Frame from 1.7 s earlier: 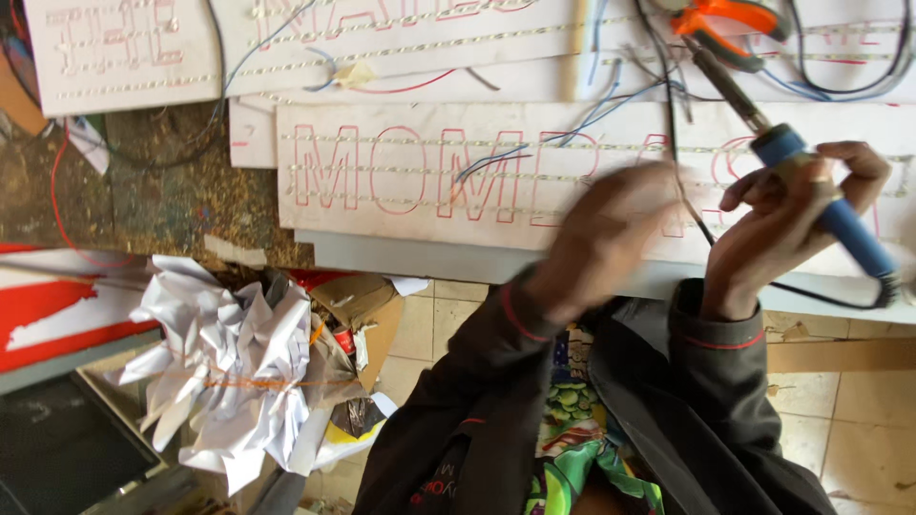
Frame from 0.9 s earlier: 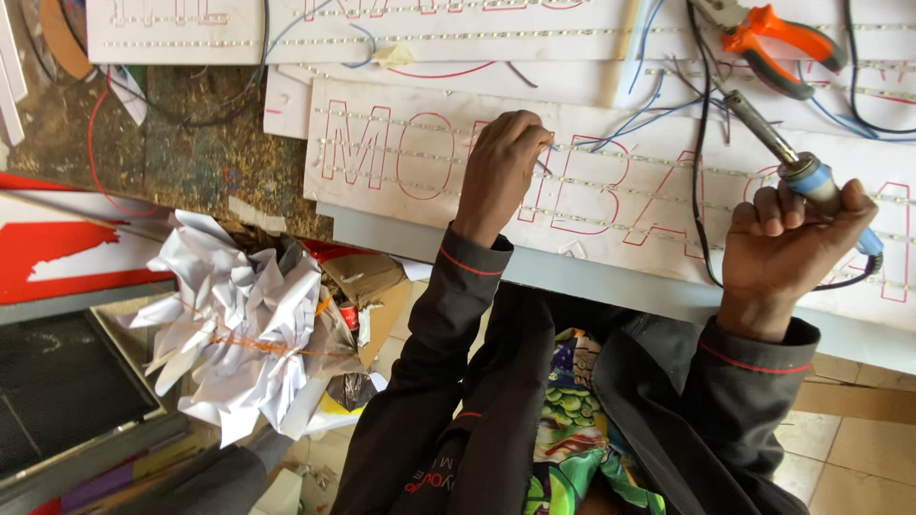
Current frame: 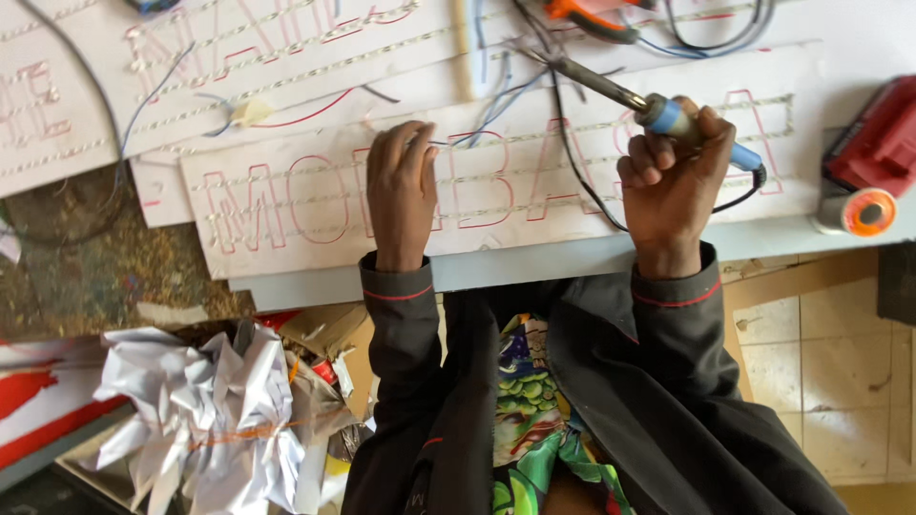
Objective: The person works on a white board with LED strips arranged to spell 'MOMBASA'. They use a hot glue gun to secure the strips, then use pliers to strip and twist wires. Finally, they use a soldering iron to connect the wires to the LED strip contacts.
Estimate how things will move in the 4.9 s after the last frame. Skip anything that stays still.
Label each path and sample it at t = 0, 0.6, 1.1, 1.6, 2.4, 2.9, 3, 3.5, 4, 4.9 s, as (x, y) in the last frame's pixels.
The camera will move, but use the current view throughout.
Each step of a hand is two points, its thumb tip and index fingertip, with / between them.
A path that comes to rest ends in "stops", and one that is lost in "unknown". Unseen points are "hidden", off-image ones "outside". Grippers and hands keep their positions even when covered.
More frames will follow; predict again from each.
blue soldering iron: (661, 114) (668, 95) (642, 94) (585, 127) (561, 143) (514, 134) (513, 148) (525, 115) (577, 126) (647, 105)
orange solder spool: (860, 213) (885, 210) (847, 239) (495, 185) (447, 206) (457, 164) (447, 154) (453, 138) (423, 81) (414, 89)
short blue wire: (441, 142) (410, 140) stops
left hand: (434, 149)/(439, 137) (845, 216)/(851, 215) (810, 235)/(835, 206) (474, 184)/(479, 147) (463, 205)/(474, 193) (469, 181)/(486, 189) (467, 175)/(483, 178) (458, 144)/(467, 117) (405, 110)/(442, 106) (426, 195)/(420, 200)
right hand: (707, 112)/(679, 118) (715, 89)/(684, 99) (692, 91)/(663, 76) (533, 195)/(586, 161) (522, 194)/(560, 191) (494, 166)/(496, 178) (493, 171)/(489, 187) (470, 185)/(516, 163) (602, 171)/(589, 151) (694, 113)/(671, 120)

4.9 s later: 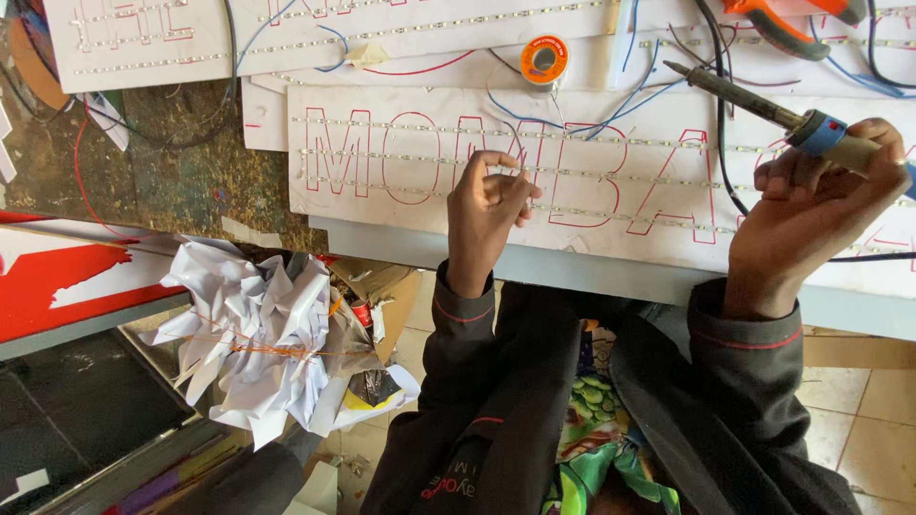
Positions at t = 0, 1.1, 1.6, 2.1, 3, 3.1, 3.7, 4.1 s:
blue soldering iron: (817, 134) (727, 154) (723, 151) (718, 151) (724, 150) (726, 151) (729, 146) (747, 159)
short dark wire: (520, 152) (549, 138) (550, 137) (549, 140) (551, 139) (551, 139) (549, 138) (507, 157)
left hand: (526, 177)/(517, 181) (544, 141)/(547, 144) (542, 140)/(547, 143) (540, 142)/(547, 145) (546, 142)/(548, 146) (545, 142)/(548, 145) (543, 137)/(551, 144) (499, 155)/(505, 159)
right hand: (880, 157)/(842, 157) (795, 148)/(757, 158) (792, 142)/(755, 155) (785, 139)/(748, 155) (794, 144)/(754, 152) (794, 144)/(756, 150) (798, 141)/(759, 150) (824, 160)/(771, 161)

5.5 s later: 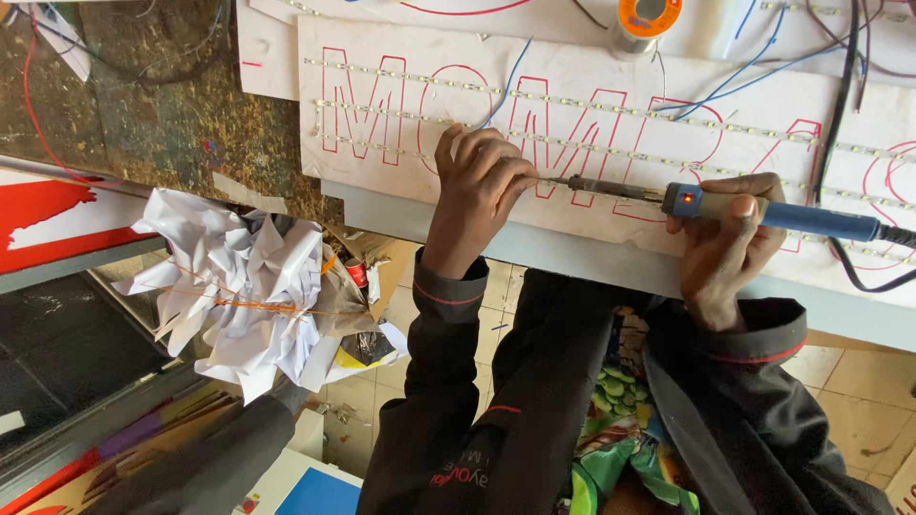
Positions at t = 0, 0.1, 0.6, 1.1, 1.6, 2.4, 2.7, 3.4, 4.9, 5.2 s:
short dark wire: (535, 177) (535, 179) (541, 179) (544, 180) (546, 181) (549, 180) (550, 180) (549, 181) (562, 183) (563, 183)
right hand: (746, 198)/(717, 196) (747, 195)/(716, 198) (746, 194)/(715, 197) (744, 192)/(715, 193) (744, 185)/(714, 187) (748, 187)/(715, 189) (747, 187)/(716, 188) (751, 175)/(717, 188) (767, 182)/(723, 188) (757, 181)/(717, 188)

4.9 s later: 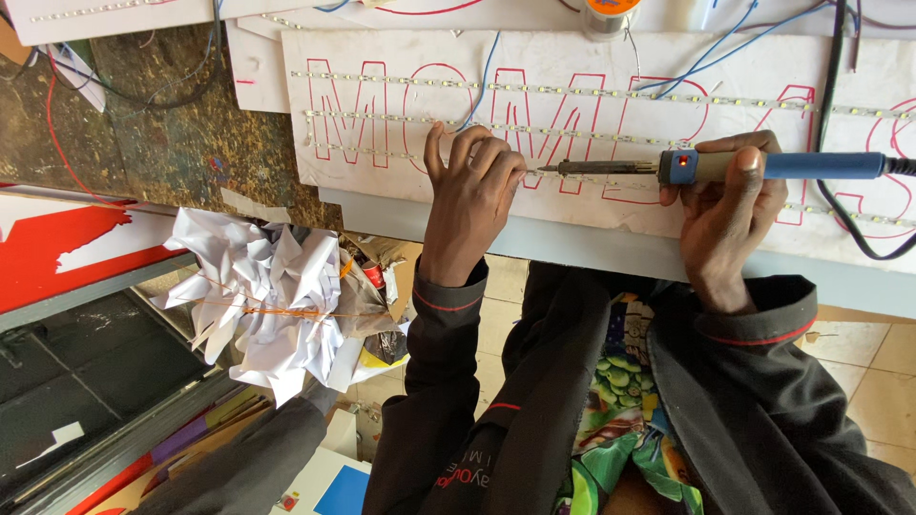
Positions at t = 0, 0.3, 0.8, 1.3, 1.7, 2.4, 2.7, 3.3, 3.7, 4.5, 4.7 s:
blue soldering iron: (680, 167) (673, 169) (673, 168) (675, 165) (690, 164) (754, 179) (876, 169) outside (896, 156) (796, 157) (770, 162)
short dark wire: (524, 170) (525, 170) (525, 171) (527, 169) (531, 167) (533, 181) (531, 183) (494, 171) stops
short blue wire: (484, 77) (484, 77) (484, 77) (484, 77) (484, 77) (484, 77) (484, 77) (484, 77) (485, 55) (695, 198) (682, 209)
left hand: (515, 166)/(515, 175) (516, 166)/(515, 174) (519, 167)/(516, 176) (518, 166)/(516, 173) (518, 164)/(516, 173) (513, 162)/(513, 178) (513, 168)/(514, 175) (625, 208)/(632, 206) (493, 57)/(479, 56) (654, 183)/(692, 189) (659, 191)/(672, 210)
right hand: (753, 152)/(712, 163) (743, 153)/(707, 163) (741, 153)/(706, 165) (748, 149)/(707, 161) (770, 148)/(722, 160) (860, 179)/(786, 172) outside/(906, 168) outside outside (698, 200)/(778, 220) (688, 206)/(755, 223)

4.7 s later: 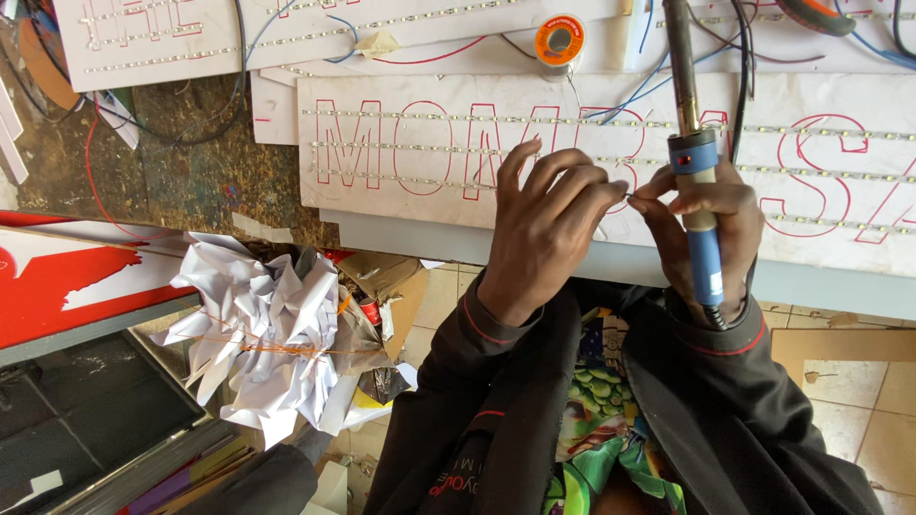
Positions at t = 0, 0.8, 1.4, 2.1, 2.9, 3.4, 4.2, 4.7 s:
blue soldering iron: (694, 154) (740, 141) (744, 120) (737, 122) (734, 118) (735, 119) (672, 178) (636, 191)
short blue wire: (627, 196) (569, 122) (566, 114) (570, 114) (572, 111) (571, 112) (481, 186) (501, 190)
left hand: (604, 180)/(616, 194) (553, 143)/(564, 130) (558, 124)/(559, 120) (563, 123)/(566, 121) (568, 120)/(568, 118) (567, 120)/(568, 119) (487, 189)/(485, 186) (492, 189)/(494, 190)
right hand: (635, 198)/(688, 205) (792, 147)/(782, 152) (806, 113)/(776, 131) (800, 111)/(770, 134) (803, 108)/(767, 134) (806, 109)/(770, 135) (728, 163)/(707, 174) (678, 172)/(667, 184)

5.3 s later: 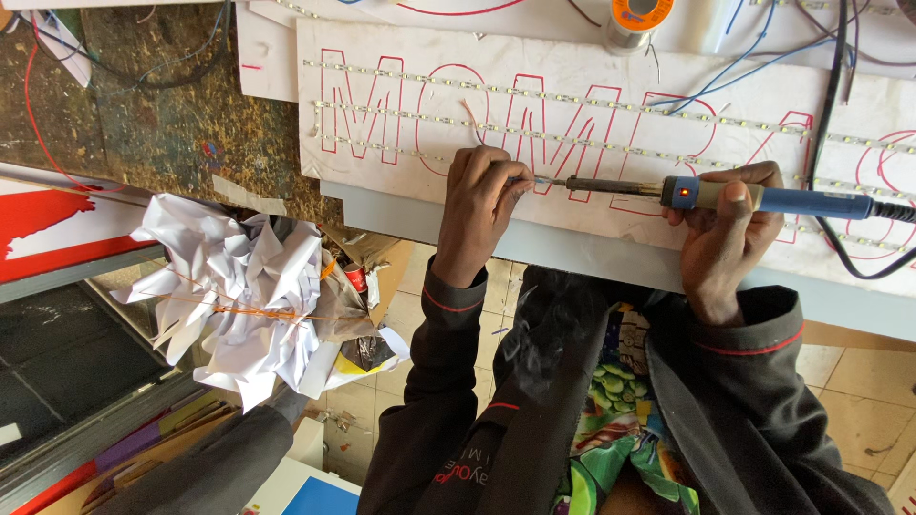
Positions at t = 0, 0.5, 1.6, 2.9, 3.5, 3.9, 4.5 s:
blue soldering iron: (681, 193) (678, 190) (682, 207) (666, 204) (682, 204) (684, 203) (670, 206)
right hand: (738, 184)/(715, 187) (734, 180)/(714, 185) (739, 210)/(719, 200) (717, 206)/(701, 197) (743, 208)/(718, 198) (747, 208)/(720, 200) (730, 208)/(705, 198)

